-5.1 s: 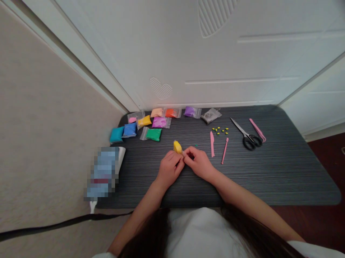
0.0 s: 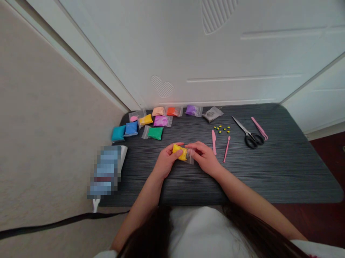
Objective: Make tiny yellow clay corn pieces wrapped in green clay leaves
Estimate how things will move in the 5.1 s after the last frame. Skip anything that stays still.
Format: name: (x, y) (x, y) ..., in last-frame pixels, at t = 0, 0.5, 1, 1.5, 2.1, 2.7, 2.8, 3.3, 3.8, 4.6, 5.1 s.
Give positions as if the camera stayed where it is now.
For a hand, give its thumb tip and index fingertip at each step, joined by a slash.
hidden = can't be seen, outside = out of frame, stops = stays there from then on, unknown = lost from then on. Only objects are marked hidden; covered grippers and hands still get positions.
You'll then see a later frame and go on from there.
clear zip bag of yellow clay: (183, 153) (185, 154) (183, 155) (183, 154) (186, 148) (180, 146) (180, 146) (183, 145) (184, 146) (184, 143) (183, 146)
left hand: (182, 152)/(183, 145) (181, 151)/(184, 148) (178, 149)/(182, 148) (176, 146)/(179, 147) (181, 151)/(182, 152) (173, 145)/(173, 143) (172, 145)/(172, 144) (177, 149)/(176, 142) (182, 152)/(183, 146) (177, 145)/(180, 144) (175, 146)/(175, 141)
right hand: (191, 152)/(186, 147) (193, 150)/(190, 149) (192, 152)/(188, 151) (192, 151)/(188, 150) (196, 148)/(193, 146) (190, 153)/(186, 146) (190, 153)/(186, 146) (193, 150)/(189, 145) (194, 149)/(191, 144) (194, 148)/(190, 144) (189, 150)/(188, 144)

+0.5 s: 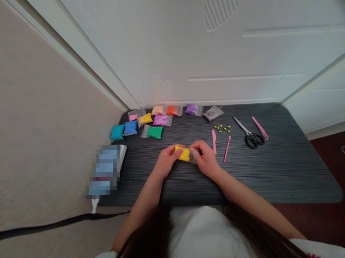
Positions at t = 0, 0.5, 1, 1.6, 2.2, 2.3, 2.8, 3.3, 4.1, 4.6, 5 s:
clear zip bag of yellow clay: (185, 154) (184, 155) (183, 154) (186, 148) (180, 146) (180, 146) (183, 144) (184, 145) (184, 143) (183, 146) (181, 148)
left hand: (182, 151)/(184, 148) (178, 149)/(182, 148) (176, 146)/(180, 146) (181, 150)/(183, 152) (173, 145)/(173, 143) (172, 145)/(172, 144) (177, 149)/(177, 142) (182, 152)/(183, 145) (177, 145)/(180, 144) (176, 146)/(175, 141) (174, 146)/(176, 138)

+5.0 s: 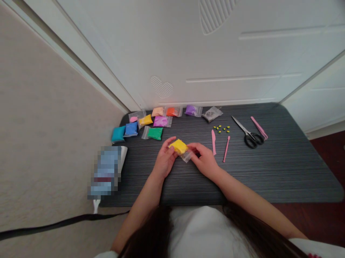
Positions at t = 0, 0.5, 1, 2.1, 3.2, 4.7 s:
left hand: (173, 146)/(175, 138) (182, 151)/(182, 143) (181, 151)/(180, 141) (183, 151)/(185, 149) (175, 146)/(176, 145) (177, 147)/(178, 146)

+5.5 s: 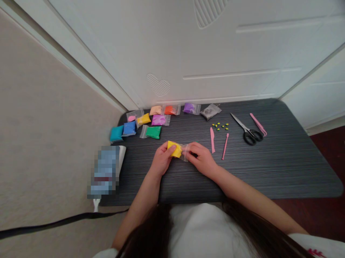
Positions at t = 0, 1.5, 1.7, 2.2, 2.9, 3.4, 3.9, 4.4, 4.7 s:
clear zip bag of yellow clay: (177, 150) (178, 150) (178, 150) (178, 150) (174, 146) (176, 147) (179, 149) (165, 143) (166, 143)
small yellow clay piece: hidden hidden hidden hidden (189, 144) (186, 148) (190, 143) (195, 137) (196, 140)
left hand: (176, 147)/(177, 146) (177, 148)/(178, 146) (177, 148)/(179, 147) (177, 148)/(178, 147) (170, 143)/(172, 142) (174, 144)/(175, 144) (178, 147)/(179, 147) (160, 139)/(162, 137) (161, 139)/(163, 137)
right hand: (186, 154)/(180, 151) (186, 154)/(182, 149) (186, 153)/(182, 151) (186, 154)/(182, 151) (192, 149)/(189, 146) (189, 152)/(184, 147) (188, 152)/(185, 150) (202, 137)/(196, 137) (198, 139)/(198, 140)

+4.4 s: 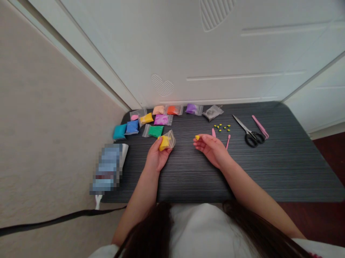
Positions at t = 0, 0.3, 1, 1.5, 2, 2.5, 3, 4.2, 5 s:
clear zip bag of yellow clay: (167, 142) (168, 142) (169, 143) (169, 142) (169, 142) (169, 142) (169, 142) (168, 142) (180, 148)
small yellow clay piece: (197, 138) (198, 141) (202, 139) (205, 141) (204, 140) (203, 140) (202, 140) (194, 151) hidden
left hand: (163, 138)/(165, 136) (163, 138)/(165, 137) (163, 138)/(165, 137) (164, 139)/(166, 137) (164, 139)/(166, 137) (164, 139)/(166, 137) (163, 139)/(165, 137) (164, 139)/(166, 137) (178, 147)/(180, 145)
right hand: (204, 137)/(198, 138) (201, 140)/(200, 141) (204, 139)/(200, 136) (207, 137)/(206, 143) (205, 137)/(205, 142) (204, 139)/(202, 138) (203, 140)/(201, 135) (192, 155)/(193, 150) (190, 153)/(186, 147)

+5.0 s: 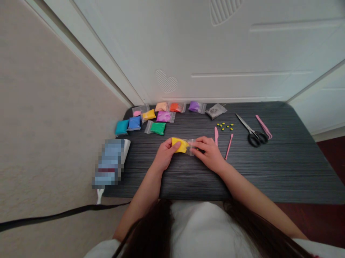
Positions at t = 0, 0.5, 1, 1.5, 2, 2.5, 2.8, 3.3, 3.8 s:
clear zip bag of yellow clay: (182, 145) (184, 148) (184, 148) (175, 143) (177, 143) (180, 145) (179, 144) (174, 141) (175, 140)
small yellow clay piece: hidden hidden hidden (201, 140) (197, 142) (196, 146) (198, 143) (202, 138) (204, 138)
left hand: (180, 144)/(182, 142) (183, 147)/(184, 145) (182, 147)/(184, 144) (172, 139)/(174, 138) (174, 139)/(175, 139) (179, 142)/(180, 141) (176, 141)/(178, 140) (171, 137)/(172, 136) (171, 137)/(172, 136)
right hand: (192, 151)/(189, 145) (192, 150)/(188, 147) (193, 150)/(188, 147) (204, 141)/(201, 141) (197, 147)/(195, 142) (193, 149)/(194, 148) (200, 144)/(199, 144) (207, 137)/(203, 137) (206, 139)/(206, 140)

